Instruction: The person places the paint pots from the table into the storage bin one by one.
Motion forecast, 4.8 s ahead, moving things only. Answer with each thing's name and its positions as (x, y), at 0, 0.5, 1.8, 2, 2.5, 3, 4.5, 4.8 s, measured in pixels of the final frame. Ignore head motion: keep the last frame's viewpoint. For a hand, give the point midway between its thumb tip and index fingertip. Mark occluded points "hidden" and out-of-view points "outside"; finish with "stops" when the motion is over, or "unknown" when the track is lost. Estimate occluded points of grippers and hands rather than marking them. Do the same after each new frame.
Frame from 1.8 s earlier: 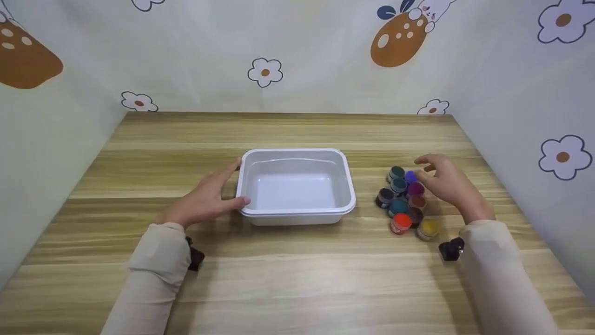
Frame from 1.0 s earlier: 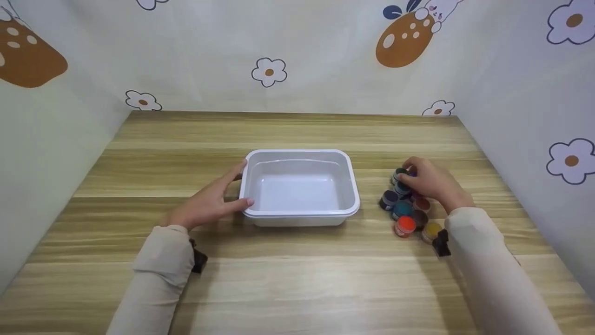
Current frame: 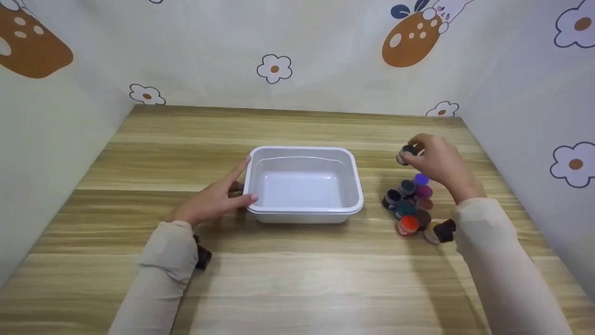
dark green paint pot: (406, 154) (338, 143) (271, 157) (270, 160) (269, 175) (268, 180) stops
right hand: (401, 154) (332, 144) (266, 160) (264, 163) (263, 177) (260, 182) (419, 176) (415, 181)

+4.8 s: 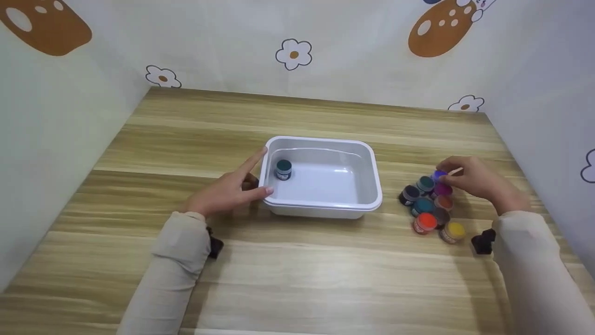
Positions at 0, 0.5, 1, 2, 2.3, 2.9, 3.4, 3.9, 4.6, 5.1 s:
blue paint pot: (439, 176) (439, 176) (441, 176) (343, 153) (310, 167) (304, 171) stops
right hand: (434, 178) (430, 177) (432, 176) (339, 152) (305, 164) (299, 170) (294, 171) (294, 173) (416, 166) (424, 187)

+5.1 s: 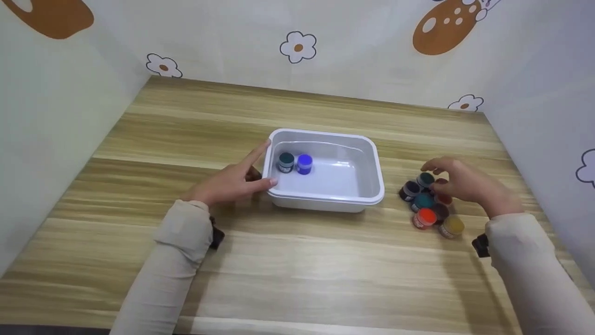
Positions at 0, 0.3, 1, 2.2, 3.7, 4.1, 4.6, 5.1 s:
dark green paint pot: (425, 181) (425, 180) (426, 150) (325, 164) stops
magenta paint pot: (442, 184) (442, 184) (442, 184) (442, 184) (442, 184) (442, 184) (439, 186) (439, 167)
right hand: (424, 183) (419, 185) (421, 157) (321, 167) (415, 149) (439, 181) (431, 188) (430, 169)

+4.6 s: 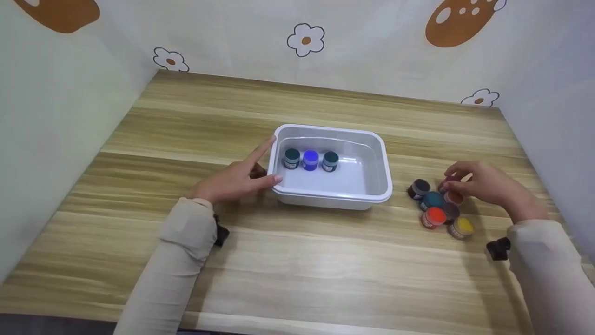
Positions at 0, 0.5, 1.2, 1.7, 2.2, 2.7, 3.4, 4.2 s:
magenta paint pot: (450, 184) (450, 165) (376, 140) (357, 152) (349, 163) stops
right hand: (441, 186) (441, 166) (370, 145) (348, 160) (342, 167) (344, 162) (423, 160) (450, 204)

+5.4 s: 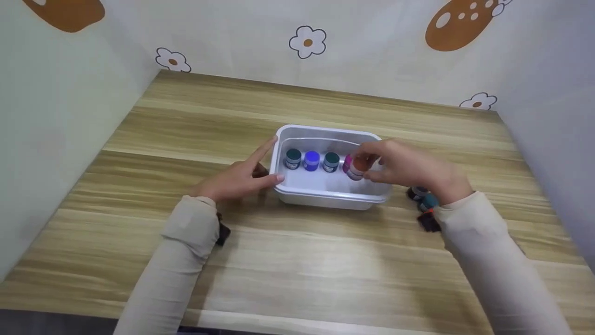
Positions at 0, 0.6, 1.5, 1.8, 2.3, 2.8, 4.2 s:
rust brown paint pot: (359, 167) (306, 174) (293, 171) stops
black paint pot: (416, 193) (416, 193) (416, 193) (416, 193) (416, 193) (416, 193) (425, 164)
right hand: (355, 174) (303, 179) (288, 177) (304, 169) (385, 164) (423, 188) (420, 167)

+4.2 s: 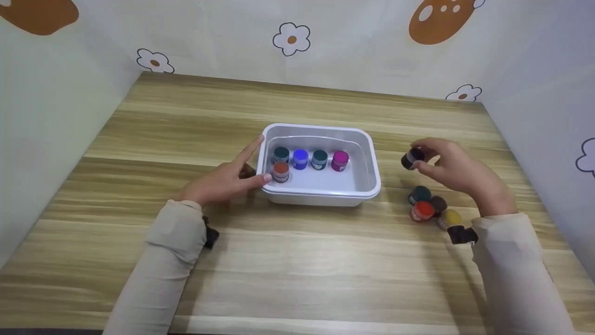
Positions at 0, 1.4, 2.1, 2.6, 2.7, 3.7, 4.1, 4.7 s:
black paint pot: (413, 158) (300, 170) stops
teal paint pot: (419, 195) (419, 195) (419, 195) (419, 195) (419, 195) (419, 195) (420, 194) (396, 152)
right hand: (408, 160) (297, 173) (325, 148) (391, 153) (395, 159) (414, 196) (414, 193) (391, 153)

